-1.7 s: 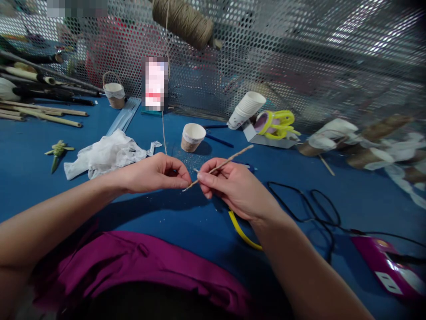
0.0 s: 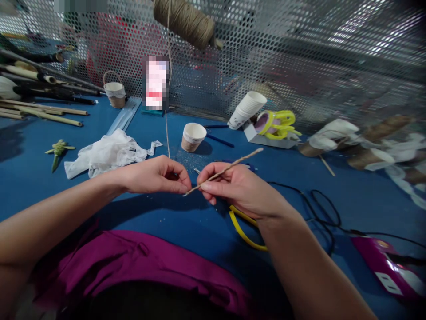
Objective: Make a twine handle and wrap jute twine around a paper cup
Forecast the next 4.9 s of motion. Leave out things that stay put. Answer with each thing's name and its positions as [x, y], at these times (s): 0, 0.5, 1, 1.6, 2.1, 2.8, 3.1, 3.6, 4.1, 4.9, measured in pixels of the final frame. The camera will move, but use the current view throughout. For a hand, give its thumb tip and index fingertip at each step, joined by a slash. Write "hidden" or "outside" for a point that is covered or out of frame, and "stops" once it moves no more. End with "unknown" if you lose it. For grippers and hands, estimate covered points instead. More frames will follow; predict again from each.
left hand: [190, 191]/[187, 195] [191, 188]/[191, 183] [189, 184]/[189, 182] [191, 191]/[189, 196] [190, 188]/[188, 190] [190, 183]/[190, 188] [190, 186]/[189, 189] [190, 187]/[189, 190] [190, 185]/[188, 181] [190, 187]/[187, 191]
right hand: [199, 186]/[201, 184] [195, 185]/[201, 184] [198, 184]/[201, 182] [197, 187]/[199, 184] [193, 183]/[199, 179] [192, 180]/[198, 183] [192, 184]/[199, 186] stops

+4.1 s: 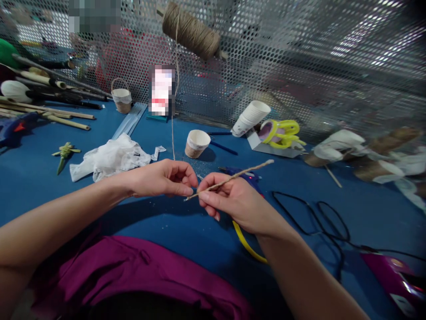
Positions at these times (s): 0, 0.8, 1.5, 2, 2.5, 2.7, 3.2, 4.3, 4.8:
twine-wrapped wire handle: [229, 180] [228, 178] [222, 177] [214, 175] [222, 175] [224, 176] [224, 174] [222, 170] [225, 175]
left hand: [194, 193]/[192, 188] [194, 195]/[191, 198] stops

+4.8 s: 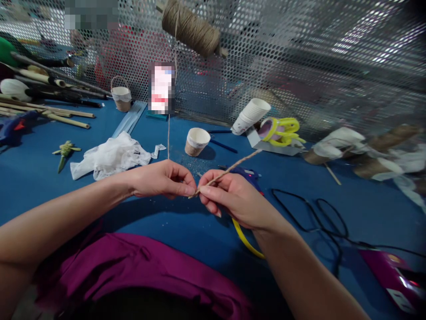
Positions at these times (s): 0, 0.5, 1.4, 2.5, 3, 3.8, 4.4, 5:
twine-wrapped wire handle: [225, 172] [224, 175] [221, 168] [218, 166] [209, 165] [193, 151] [179, 139] [172, 186]
jute twine strand: [168, 137] [169, 138] [172, 137] [175, 129] [172, 129] [178, 116] [167, 120] [194, 107]
left hand: [198, 194]/[192, 196] [198, 198]/[191, 200] [201, 193]/[192, 192] [203, 177]/[204, 174] [201, 187]/[211, 194] [198, 183]/[207, 194] [200, 196]/[211, 199] [189, 162]/[184, 164]
right hand: [197, 188]/[200, 190] [198, 192]/[200, 193] [199, 183]/[201, 188] [211, 168]/[212, 178] [204, 174]/[209, 187] [203, 169]/[200, 183] [178, 199]/[182, 173] [209, 165]/[208, 169]

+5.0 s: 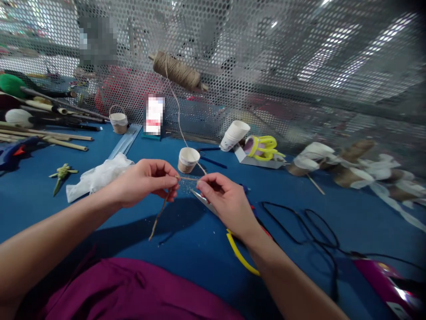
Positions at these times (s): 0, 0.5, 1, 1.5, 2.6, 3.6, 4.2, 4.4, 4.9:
twine-wrapped wire handle: [164, 204] [158, 214] [177, 187] [178, 186] [158, 198] [150, 199] [152, 195] [157, 206] [162, 220]
red and yellow scissors: [228, 228] [228, 228] [228, 228] [228, 228] [228, 228] [226, 223] [214, 223] [216, 218] [214, 226]
jute twine strand: [182, 133] [176, 139] [175, 146] [174, 147] [174, 144] [174, 141] [170, 135] [170, 136] [163, 146]
left hand: [179, 182]/[174, 183] [184, 190]/[181, 192] [178, 191]/[179, 193] [181, 190]/[180, 193] [184, 187]/[179, 188] [180, 177]/[172, 181] [167, 165]/[166, 166] [174, 172]/[173, 174] [191, 188]/[182, 193]
right hand: [198, 183]/[198, 187] [189, 189]/[186, 187] [190, 194]/[190, 201] [190, 195]/[190, 204] [187, 194]/[187, 201] [239, 239]/[234, 214] [205, 247]/[208, 212] [201, 239]/[209, 206] [196, 233]/[202, 213]

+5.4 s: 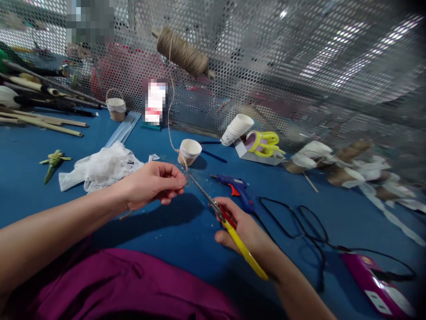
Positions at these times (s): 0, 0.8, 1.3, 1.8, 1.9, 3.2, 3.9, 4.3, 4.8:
twine-wrapped wire handle: [156, 196] [154, 194] [153, 195] [154, 195] [154, 195] [160, 208] [158, 202] [157, 200] [156, 197]
red and yellow scissors: [222, 216] [220, 222] [221, 222] [221, 223] [222, 223] [209, 209] stops
blue hot glue gun: [238, 186] [238, 186] [238, 186] [238, 186] [238, 186] [238, 186] [238, 186] [240, 186] [262, 176]
left hand: [188, 184]/[182, 186] [182, 197]/[184, 197] [181, 199]/[182, 197] [181, 200]/[183, 198] [182, 198]/[181, 198] [199, 199]/[192, 199] [193, 191]/[189, 188] [188, 186]/[185, 184] [187, 181]/[184, 179]
right hand: [208, 232]/[210, 207] [204, 230]/[209, 215] [204, 232]/[209, 217] [204, 233]/[211, 220] [206, 232]/[210, 221] [197, 196]/[195, 199] [242, 179]/[242, 174] [238, 191]/[241, 198] [239, 192]/[236, 198]

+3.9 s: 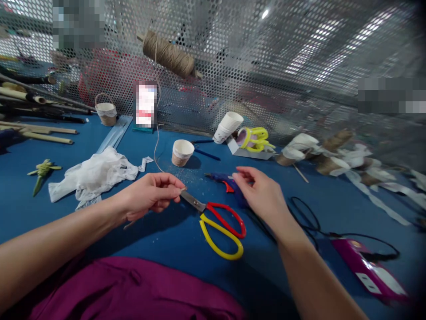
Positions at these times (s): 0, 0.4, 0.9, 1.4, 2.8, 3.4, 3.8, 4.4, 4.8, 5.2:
twine-wrapped wire handle: [152, 205] [151, 204] [150, 201] [150, 198] stops
blue hot glue gun: [232, 185] [233, 183] [249, 172] [233, 208] [231, 207] [232, 208] [234, 208] [233, 209] stops
left hand: [186, 192]/[182, 189] [181, 187]/[178, 185] [179, 183]/[177, 181] [182, 179]/[177, 177] stops
right hand: [234, 176]/[234, 171] [232, 188]/[235, 195] [231, 189]/[230, 195] [216, 222]/[206, 216] [219, 214]/[212, 215] [222, 217]/[212, 216] [219, 219]/[213, 216] [221, 212]/[213, 219] [221, 211]/[213, 220] [218, 214]/[214, 216]

